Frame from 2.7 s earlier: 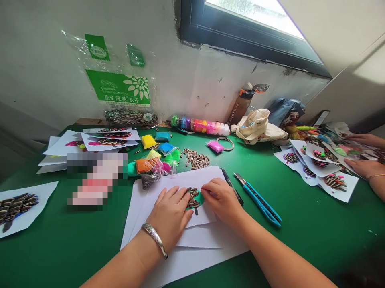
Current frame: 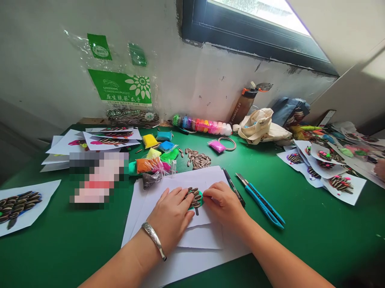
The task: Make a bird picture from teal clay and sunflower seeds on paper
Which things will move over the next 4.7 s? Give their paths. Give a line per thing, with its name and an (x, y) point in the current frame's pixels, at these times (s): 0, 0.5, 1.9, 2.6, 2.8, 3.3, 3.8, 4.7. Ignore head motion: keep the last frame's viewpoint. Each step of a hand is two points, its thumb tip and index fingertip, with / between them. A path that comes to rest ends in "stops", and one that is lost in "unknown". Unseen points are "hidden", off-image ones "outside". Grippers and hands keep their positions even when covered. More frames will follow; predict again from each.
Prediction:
bag of magenta clay: (167, 166) (167, 166) (163, 171) (159, 175) stops
left hand: (189, 211)/(195, 198) (189, 211)/(195, 199) (186, 205)/(190, 197) (185, 202)/(189, 193) (186, 201)/(190, 194) (185, 200)/(187, 197) (190, 210)/(198, 199) (190, 211)/(199, 201)
right hand: (205, 196)/(202, 199) (206, 196)/(200, 200) (176, 168)/(171, 168) (172, 170)/(168, 166) (171, 171)/(168, 171) (182, 166)/(178, 167) (211, 197)/(205, 199) (204, 199)/(201, 204)

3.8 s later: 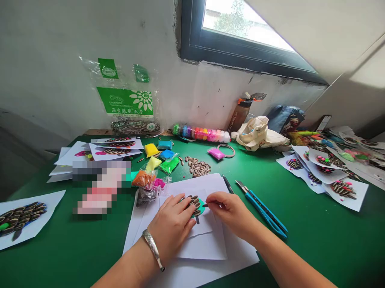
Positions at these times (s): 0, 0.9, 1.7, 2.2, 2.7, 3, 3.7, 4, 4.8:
striped sunflower seed: hidden hidden hidden hidden hidden (205, 190) (201, 202) (201, 206) hidden
right hand: (211, 204)/(205, 207) (205, 206)/(202, 212) (211, 202)/(207, 205) (194, 169)/(195, 174) (194, 170)/(190, 171) (209, 189)/(204, 191) (206, 200)/(204, 206) (206, 200)/(202, 201) (209, 180)/(206, 186)

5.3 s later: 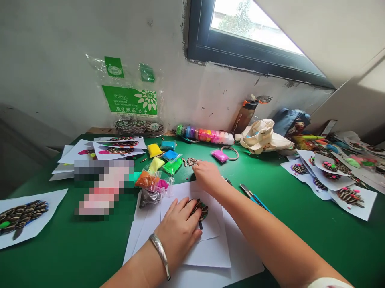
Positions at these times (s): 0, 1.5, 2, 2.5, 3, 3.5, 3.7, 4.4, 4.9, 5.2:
striped sunflower seed: hidden (199, 203) (206, 204) (202, 204) (205, 205) (206, 206) hidden hidden hidden hidden
left hand: (195, 227)/(203, 211) (193, 211)/(200, 199) (196, 219)/(202, 205) (196, 221)/(202, 207) (197, 221)/(204, 206) (193, 214)/(200, 200) (183, 205)/(192, 199) (178, 209)/(188, 203) (179, 208)/(187, 207) (183, 219)/(186, 208)
right hand: (199, 174)/(197, 176) (204, 203)/(201, 200) (211, 200)/(207, 205) (206, 204)/(203, 209) (209, 204)/(206, 210) (215, 203)/(209, 208) (215, 201)/(201, 196) (209, 201)/(196, 197) (199, 196)/(189, 196) (194, 199)/(184, 203)

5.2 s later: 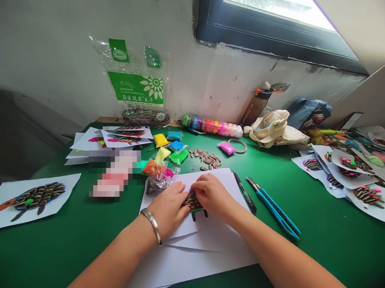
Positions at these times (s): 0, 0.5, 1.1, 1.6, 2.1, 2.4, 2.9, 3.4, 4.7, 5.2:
left hand: (188, 206)/(191, 197) (187, 207)/(190, 198) (188, 207)/(190, 201) (182, 203)/(183, 209) (189, 228)/(192, 205) (193, 230)/(194, 204) (193, 230)/(193, 205) (194, 229)/(195, 202) (187, 194)/(187, 188) (170, 175)/(171, 164)
right hand: (199, 189)/(189, 191) (200, 193)/(190, 193) (205, 195)/(192, 190) (223, 202)/(213, 196) (218, 207)/(208, 201) (216, 210)/(206, 202) (219, 205)/(210, 195) (222, 195)/(215, 188) (217, 201)/(206, 189) (214, 180)/(207, 174)

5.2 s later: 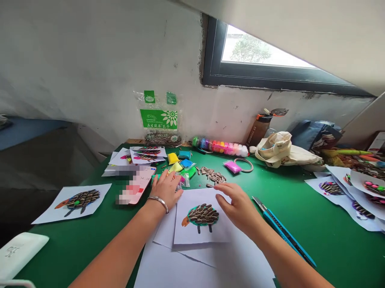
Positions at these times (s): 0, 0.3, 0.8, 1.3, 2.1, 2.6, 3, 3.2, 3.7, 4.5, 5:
bag of green clay: (188, 172) (188, 172) (188, 172) (187, 171) (197, 191) (195, 199) (196, 199) (196, 199) (194, 199) (195, 204) (195, 211)
left hand: (180, 188)/(182, 178) (178, 189)/(179, 175) (178, 189)/(180, 174) (180, 190)/(185, 180) (204, 201)/(202, 181) (203, 199)/(199, 209) (203, 200)/(198, 210) (203, 199)/(197, 211) (202, 199)/(196, 211) (202, 202)/(193, 221) (202, 200)/(199, 218)
right hand: (217, 194)/(212, 188) (194, 178)/(190, 178) (189, 180)/(187, 178) (193, 168)/(194, 168) (198, 190)/(194, 188) (211, 198)/(204, 189) (211, 197)/(207, 196) (210, 198)/(209, 200) (209, 201)/(203, 205) (206, 204)/(199, 203) (204, 206)/(195, 204)

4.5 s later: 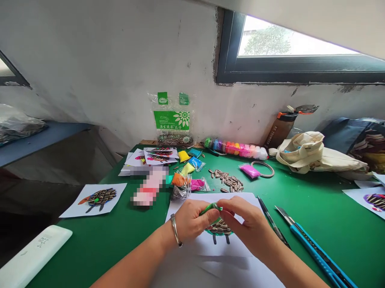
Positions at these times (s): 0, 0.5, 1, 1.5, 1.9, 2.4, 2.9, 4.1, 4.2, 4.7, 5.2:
bag of green clay: (211, 210) (211, 218) (211, 216) (212, 217) (211, 217) (209, 214) (207, 212) (202, 194) (202, 194) (200, 196) (206, 202)
small piece of green clay: hidden hidden hidden hidden hidden (225, 213) (226, 211) (232, 195) (229, 196) hidden hidden
left hand: (220, 210)/(208, 229) (219, 207)/(215, 227) (222, 207)/(213, 224) (220, 206)/(211, 223) (219, 205)/(213, 223) (216, 201)/(210, 218) (216, 199)/(209, 215) (204, 185)/(204, 198) (203, 185)/(204, 198) (210, 195)/(210, 195) (211, 207)/(211, 203)
right hand: (223, 212)/(216, 210) (222, 214)/(211, 211) (221, 214)/(213, 216) (225, 216)/(219, 220) (227, 226)/(224, 225) (224, 220)/(217, 214) (221, 216)/(226, 217) (233, 189)/(227, 191) (231, 193)/(226, 192) (228, 196)/(225, 194) (228, 192)/(225, 194)

